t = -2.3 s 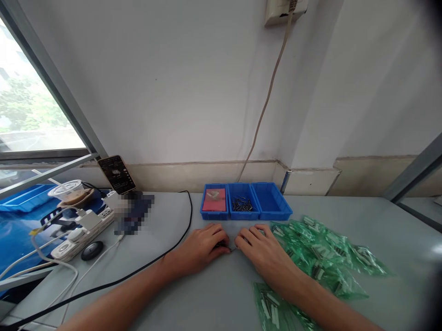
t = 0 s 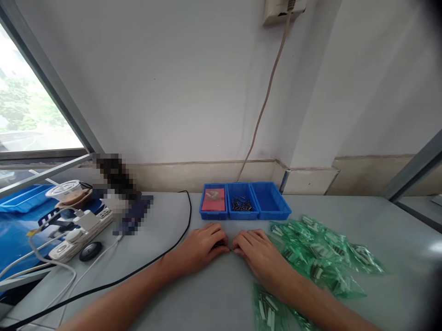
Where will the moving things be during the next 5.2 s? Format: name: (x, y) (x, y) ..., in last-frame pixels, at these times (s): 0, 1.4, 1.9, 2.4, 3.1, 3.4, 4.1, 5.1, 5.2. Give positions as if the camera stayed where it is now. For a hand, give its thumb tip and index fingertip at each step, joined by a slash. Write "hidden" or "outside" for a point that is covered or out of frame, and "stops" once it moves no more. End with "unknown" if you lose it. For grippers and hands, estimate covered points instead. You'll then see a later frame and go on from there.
small metal pin: (232, 251) (232, 252) (234, 247) (237, 241) (246, 237) (247, 233) (250, 223) (246, 227) (246, 225)
right hand: (239, 247)/(236, 254) (239, 248)/(236, 257) (237, 246)/(236, 255) (242, 238)/(240, 243) (247, 229)/(247, 235) (249, 225)/(247, 230) (252, 224)/(245, 220) (250, 224)/(245, 231) (250, 224)/(246, 232)

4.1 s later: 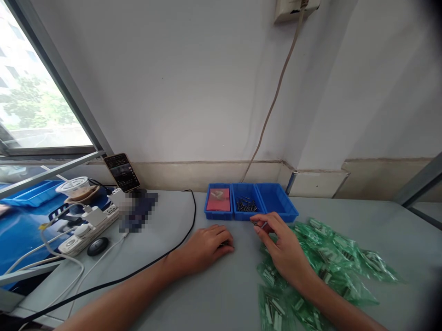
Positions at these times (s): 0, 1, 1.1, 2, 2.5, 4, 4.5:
right hand: (258, 225)/(251, 221) (257, 225)/(251, 232) stops

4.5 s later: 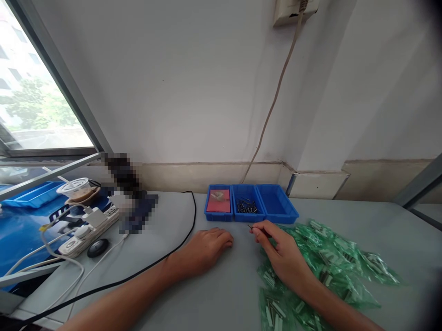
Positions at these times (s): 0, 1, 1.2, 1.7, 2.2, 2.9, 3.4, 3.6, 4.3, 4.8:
left hand: (228, 245)/(229, 247) (226, 242)/(233, 239) (228, 242)/(232, 241) (230, 244)/(231, 243) (229, 243)/(230, 244) stops

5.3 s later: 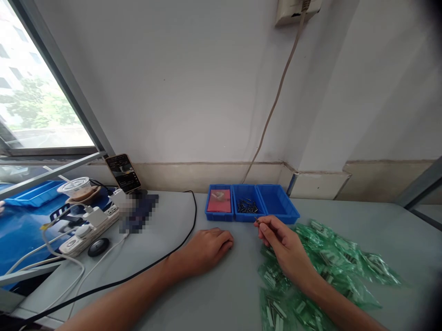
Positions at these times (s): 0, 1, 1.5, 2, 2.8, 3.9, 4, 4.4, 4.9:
small metal pin: (257, 222) (258, 223) (246, 235) (255, 223) (253, 225) (252, 226) (251, 224) (252, 223) (252, 229)
right hand: (261, 222)/(255, 227) (260, 221)/(254, 228) (249, 236)/(252, 240) (258, 223)/(252, 228) (258, 224)/(253, 233) (256, 226)/(251, 230) (256, 225)/(250, 230) (257, 226)/(251, 230) (253, 230)/(255, 235)

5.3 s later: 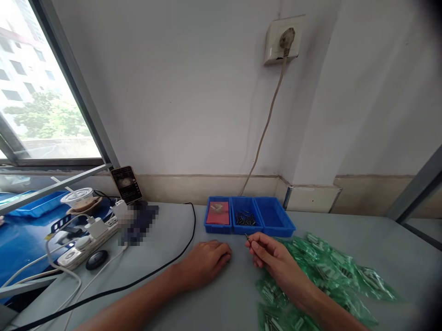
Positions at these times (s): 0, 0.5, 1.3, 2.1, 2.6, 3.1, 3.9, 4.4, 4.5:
small metal pin: (247, 237) (248, 238) (246, 240) (248, 242) (247, 242) (247, 237) (251, 220) stops
right hand: (252, 239)/(247, 245) (251, 241)/(250, 245) (252, 240)/(247, 246) (248, 245)/(249, 247) (249, 245)/(249, 248) (253, 237)/(251, 241) (254, 240)/(247, 227) (254, 241)/(249, 223) (255, 240)/(249, 222)

